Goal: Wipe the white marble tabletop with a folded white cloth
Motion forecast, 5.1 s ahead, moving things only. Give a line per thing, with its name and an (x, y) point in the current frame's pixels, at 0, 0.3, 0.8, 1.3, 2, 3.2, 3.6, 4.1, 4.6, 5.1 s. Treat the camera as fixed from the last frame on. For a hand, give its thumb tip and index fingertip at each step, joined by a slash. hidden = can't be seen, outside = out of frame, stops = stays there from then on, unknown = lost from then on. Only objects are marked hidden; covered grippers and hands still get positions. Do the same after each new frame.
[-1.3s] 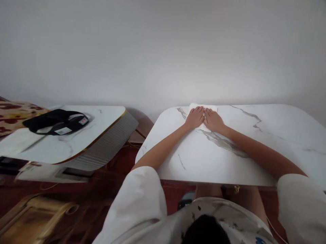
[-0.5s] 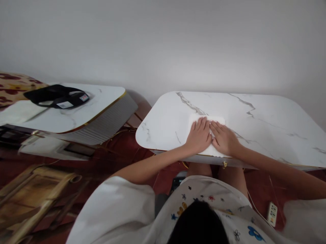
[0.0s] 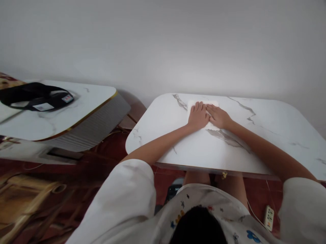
folded white cloth: (204, 115) (199, 102) (213, 103) (208, 141) (224, 122) (225, 133) (241, 147) (229, 111) (235, 102) (237, 127)
left hand: (206, 113)/(205, 104) (201, 101)/(200, 94) (214, 104)/(215, 96) (208, 138)/(208, 125) (227, 120)/(225, 110) (228, 133)/(227, 120) (248, 148)/(244, 132) (229, 109)/(228, 104) (239, 101)/(239, 97) (241, 125)/(240, 116)
right hand: (209, 116)/(205, 107) (204, 103)/(201, 95) (216, 106)/(215, 98) (211, 142)/(208, 128) (228, 122)/(224, 112) (230, 136)/(226, 123) (251, 150)/(243, 134) (231, 114)/(226, 105) (240, 105)/(238, 97) (243, 130)/(239, 117)

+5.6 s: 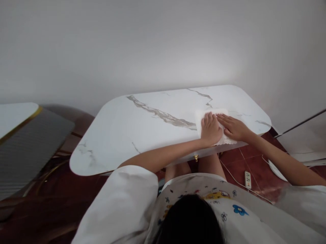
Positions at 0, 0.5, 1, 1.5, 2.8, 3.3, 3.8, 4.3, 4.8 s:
folded white cloth: (215, 127) (201, 101) (209, 95) (214, 124) (210, 89) (226, 101) (237, 127) (234, 106) (225, 91)
left hand: (217, 127)/(215, 114) (204, 101)/(202, 94) (213, 95)/(212, 88) (218, 123)/(214, 111) (217, 89)/(212, 84) (233, 101)/(229, 94) unknown
right hand: (223, 129)/(213, 116) (207, 102)/(201, 95) (215, 97)/(211, 90) (222, 125)/(213, 113) (216, 88)/(212, 85) (232, 101)/(228, 94) (244, 125)/(238, 113) (240, 104)/(235, 97) (232, 89)/(226, 84)

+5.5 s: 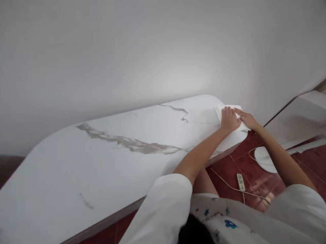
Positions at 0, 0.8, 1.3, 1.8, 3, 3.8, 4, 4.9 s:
folded white cloth: (232, 118) (116, 200) (30, 187) (70, 133) (65, 214) (101, 128) (116, 121) (125, 184)
left hand: (238, 118)/(232, 110) (110, 201)/(113, 175) (17, 182)/(33, 162) (62, 129)/(71, 120) (57, 209)/(58, 187) (98, 124)/(101, 116) (111, 117)/(116, 110) (123, 178)/(122, 159)
right hand: (239, 117)/(231, 111) (119, 196)/(113, 173) (17, 190)/(27, 165) (63, 132)/(68, 121) (67, 214)/(58, 195) (103, 124)/(99, 118) (114, 118)/(114, 111) (129, 181)/(122, 164)

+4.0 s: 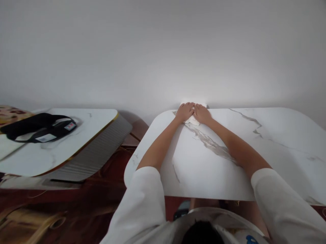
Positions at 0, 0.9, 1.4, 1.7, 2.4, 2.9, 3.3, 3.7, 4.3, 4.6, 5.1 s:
folded white cloth: (194, 113) (199, 170) (214, 138) (206, 121) (217, 122) (221, 164) (239, 154) (221, 123) (233, 115) (232, 133) (250, 181)
left hand: (192, 110)/(195, 105) (200, 165)/(199, 148) (215, 135)/(213, 126) (206, 118)/(207, 113) (216, 120)/(220, 112) (220, 160)/(221, 142) (240, 151)/(236, 135) (220, 118)/(220, 111) (234, 113)/(233, 106) (235, 130)/(232, 120) (255, 175)/(249, 155)
right hand: (194, 111)/(194, 105) (204, 170)/(199, 152) (218, 137)/(210, 128) (209, 121)/(204, 113) (220, 123)/(220, 113) (229, 166)/(220, 149) (251, 151)/(237, 140) (229, 122)/(221, 114) (240, 117)/(235, 109) (241, 135)/(234, 124) (265, 180)/(250, 161)

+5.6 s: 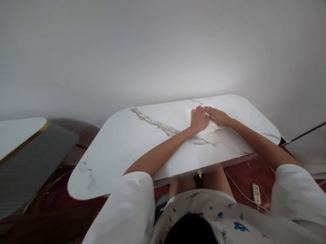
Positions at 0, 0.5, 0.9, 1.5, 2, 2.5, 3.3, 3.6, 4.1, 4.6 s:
folded white cloth: (204, 120) (201, 104) (212, 119) (237, 143) (217, 115) (215, 101) (239, 139) (253, 135) (230, 111) (231, 100)
left hand: (206, 115)/(203, 108) (204, 101)/(203, 96) (214, 115)/(213, 108) (241, 137)/(234, 125) (220, 110)/(218, 105) (219, 99)/(218, 94) (246, 136)/(241, 124) (260, 132)/(255, 120) (234, 108)/(232, 102) (236, 97)/(234, 93)
right hand: (207, 116)/(201, 109) (205, 102)/(202, 97) (215, 116)/(211, 109) (242, 138)/(233, 127) (221, 112)/(217, 105) (220, 100)/(217, 95) (247, 137)/(239, 125) (261, 133)/(252, 121) (234, 109)/(229, 103) (237, 99)/(232, 94)

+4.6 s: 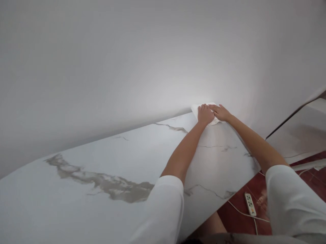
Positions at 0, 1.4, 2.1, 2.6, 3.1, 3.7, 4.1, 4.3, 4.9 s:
folded white cloth: (207, 114) outside outside (66, 153) (44, 199) outside (83, 176) (79, 163) (109, 160)
left hand: (211, 111)/(208, 106) outside/(118, 214) outside/(9, 190) (53, 154)/(70, 142) (35, 198)/(57, 173) outside/(60, 222) (76, 173)/(89, 157) (74, 160)/(87, 146) (106, 159)/(115, 144)
right hand: (212, 112)/(207, 107) outside/(106, 214) outside (53, 156)/(63, 145) (33, 205)/(50, 177) outside/(60, 226) (81, 176)/(83, 159) (78, 161)/(81, 148) (109, 162)/(113, 145)

